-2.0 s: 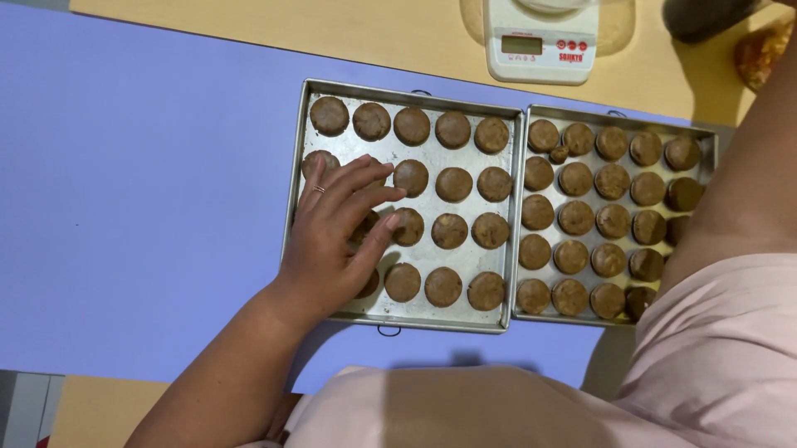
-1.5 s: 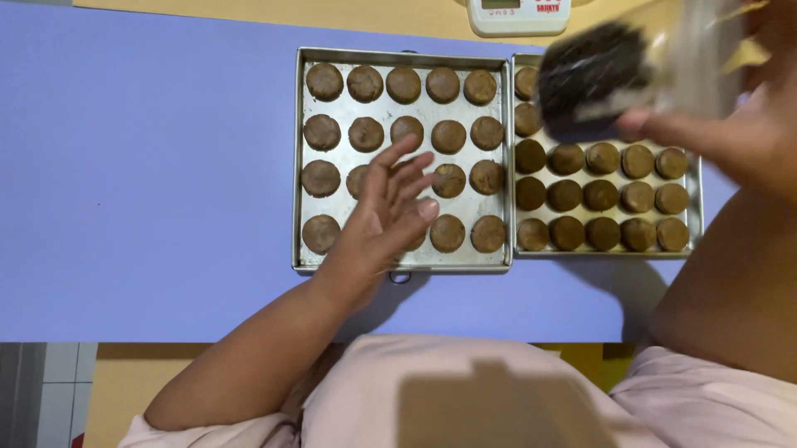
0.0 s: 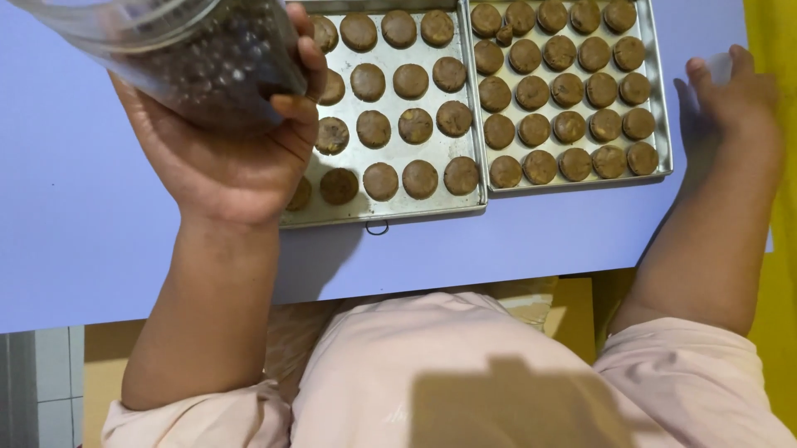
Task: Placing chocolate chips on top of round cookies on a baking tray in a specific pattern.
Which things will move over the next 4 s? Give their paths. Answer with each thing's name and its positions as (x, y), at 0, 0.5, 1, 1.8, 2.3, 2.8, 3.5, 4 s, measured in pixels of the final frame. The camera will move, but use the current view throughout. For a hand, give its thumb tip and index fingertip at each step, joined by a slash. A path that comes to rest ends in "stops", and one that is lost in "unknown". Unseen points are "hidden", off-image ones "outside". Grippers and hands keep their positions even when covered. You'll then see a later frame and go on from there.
clear plastic jar of chocolate chips: (189, 52) (220, 20) (252, 24) (305, 36) (304, 37) (325, 37) (322, 40) (320, 41)
small brown dough ball: (504, 36) (504, 36) (493, 22) (447, 11) outside (378, 18) hidden hidden
left hand: (120, 47)/(256, 2) outside (189, 6)/outside (221, 1)/(334, 6) (221, 0)/(330, 7) outside/(327, 11) stops
right hand: (700, 56)/(740, 46) (543, 15)/(538, 7) (509, 31)/(515, 26) (475, 35)/(470, 24) (471, 48)/(455, 18) (460, 57)/(455, 41) (448, 46)/(448, 27) (446, 42)/(430, 21)

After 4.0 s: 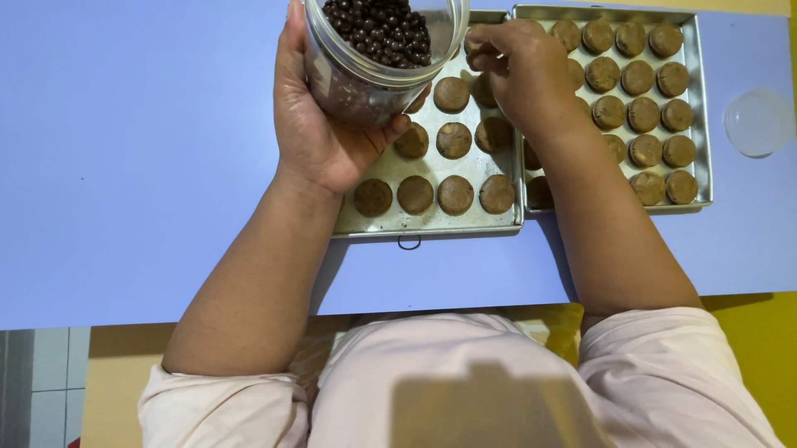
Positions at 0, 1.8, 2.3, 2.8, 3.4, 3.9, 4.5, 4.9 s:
clear plastic jar of chocolate chips: (377, 55) (435, 73) (437, 74) (436, 85) (467, 101) (484, 129) stops
round translucent plastic lid: (758, 122) (753, 118) (735, 99) (521, 155) (530, 186) (537, 190) stops
left hand: (295, 11)/(377, 25) (352, 28)/(411, 52) (350, 27)/(414, 48) (356, 32)/(418, 58) (393, 54)/(441, 79) (435, 77)/(458, 99) (438, 77)/(456, 112) (438, 80)/(462, 115)
right hand: (485, 58)/(471, 37) (720, 116)/(768, 78) (743, 96)/(725, 58) (517, 143)/(508, 123) (536, 161)/(536, 151) (523, 130)/(525, 112) (511, 125)/(496, 124) (514, 125)/(502, 127)

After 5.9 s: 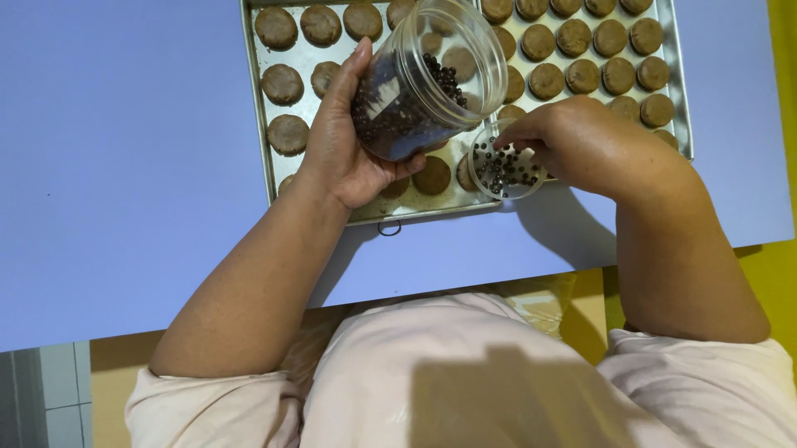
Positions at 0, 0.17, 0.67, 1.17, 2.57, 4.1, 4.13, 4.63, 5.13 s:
clear plastic jar of chocolate chips: (426, 82) (430, 83) (470, 106) (775, 32) (711, 71) stops
round translucent plastic lid: (508, 161) (508, 161) (508, 161) (508, 161) (452, 109) (386, 103) (386, 102) (388, 99) (383, 94)
handful of chocolate chips: (506, 167) (506, 167) (506, 167) (506, 167) (445, 123) (383, 123) (384, 122) (384, 118) (379, 116)
left hand: (364, 47)/(409, 76) (368, 46)/(409, 76) (396, 72)/(479, 113) (369, 53)/(422, 48) (384, 66)/(445, 58) (337, 58)/(412, 57) (338, 58)/(412, 58) (338, 53)/(414, 56) (331, 50)/(409, 50)
right hand: (538, 149)/(503, 143) (525, 117)/(515, 105) (494, 172)/(519, 152) outside (476, 52)/(478, 56) outside outside outside outside

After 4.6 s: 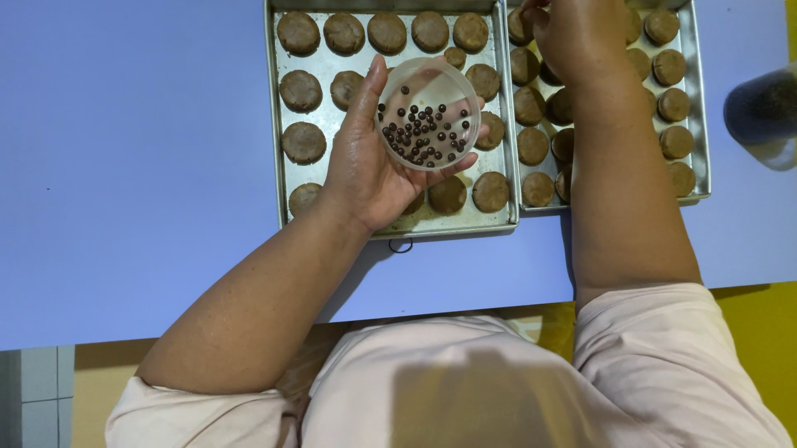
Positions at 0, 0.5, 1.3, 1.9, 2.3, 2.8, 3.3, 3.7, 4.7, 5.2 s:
right hand: (535, 11)/(532, 9) (553, 7)/(548, 1) (566, 2)/(574, 0) (455, 95)/(451, 101) (450, 100)/(447, 102) (454, 92)/(449, 102) (481, 50)/(486, 48) (543, 15)/(544, 17) (543, 15)/(537, 18) (555, 20)/(536, 19)

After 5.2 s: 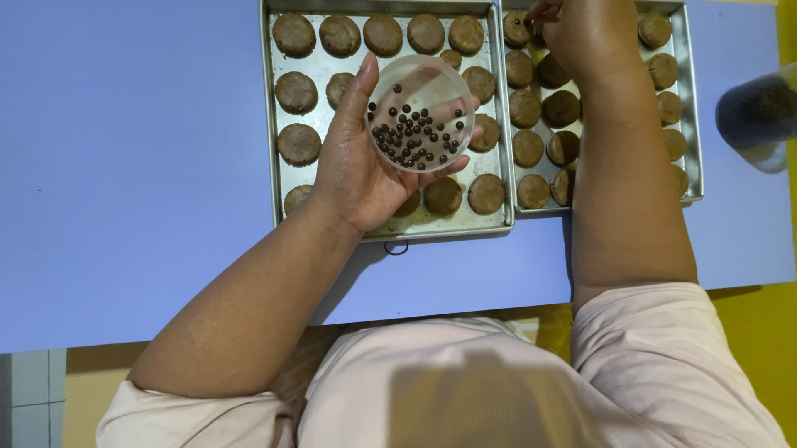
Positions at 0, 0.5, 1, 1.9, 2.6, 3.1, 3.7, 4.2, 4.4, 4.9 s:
round translucent plastic lid: (421, 113) (420, 114) (421, 114) (418, 115) (426, 119) (430, 127) (426, 124) (429, 125) (428, 122) (425, 119)
left hand: (366, 62)/(441, 68) (367, 65)/(441, 70) (366, 64)/(442, 71) (366, 65)/(442, 71) (381, 70)/(443, 73) (388, 74)/(445, 87) (386, 76)/(446, 83) (387, 74)/(448, 84) (385, 74)/(448, 82) (380, 71)/(443, 77)
right hand: (553, 24)/(533, 23) (541, 21)/(534, 23) (548, 20)/(532, 24) (537, 7)/(539, 5) (453, 101)/(459, 94) (447, 113)/(444, 121) (539, 19)/(539, 18) (524, 26)/(524, 29) (529, 29)/(520, 28) (532, 33)/(522, 28)

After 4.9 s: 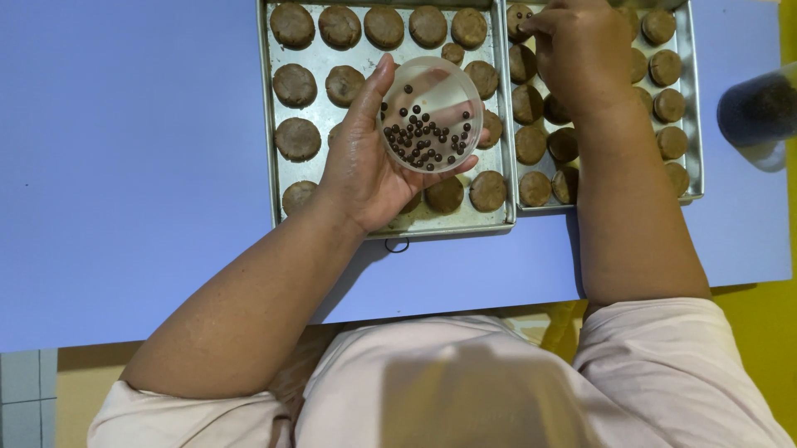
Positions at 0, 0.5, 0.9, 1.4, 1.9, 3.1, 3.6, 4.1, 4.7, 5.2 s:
round dark chocolate chip: hidden hidden hidden (425, 122) (487, 46) (528, 27) (528, 29) hidden hidden hidden
right hand: (536, 26)/(526, 21) outside/(608, 33) (463, 100)/(457, 92) (435, 114)/(432, 113) (487, 44)/(495, 43) (545, 23)/(537, 13) (543, 29)/(529, 20) (543, 31)/(528, 15) (545, 27)/(532, 7) (485, 44)/(483, 31)

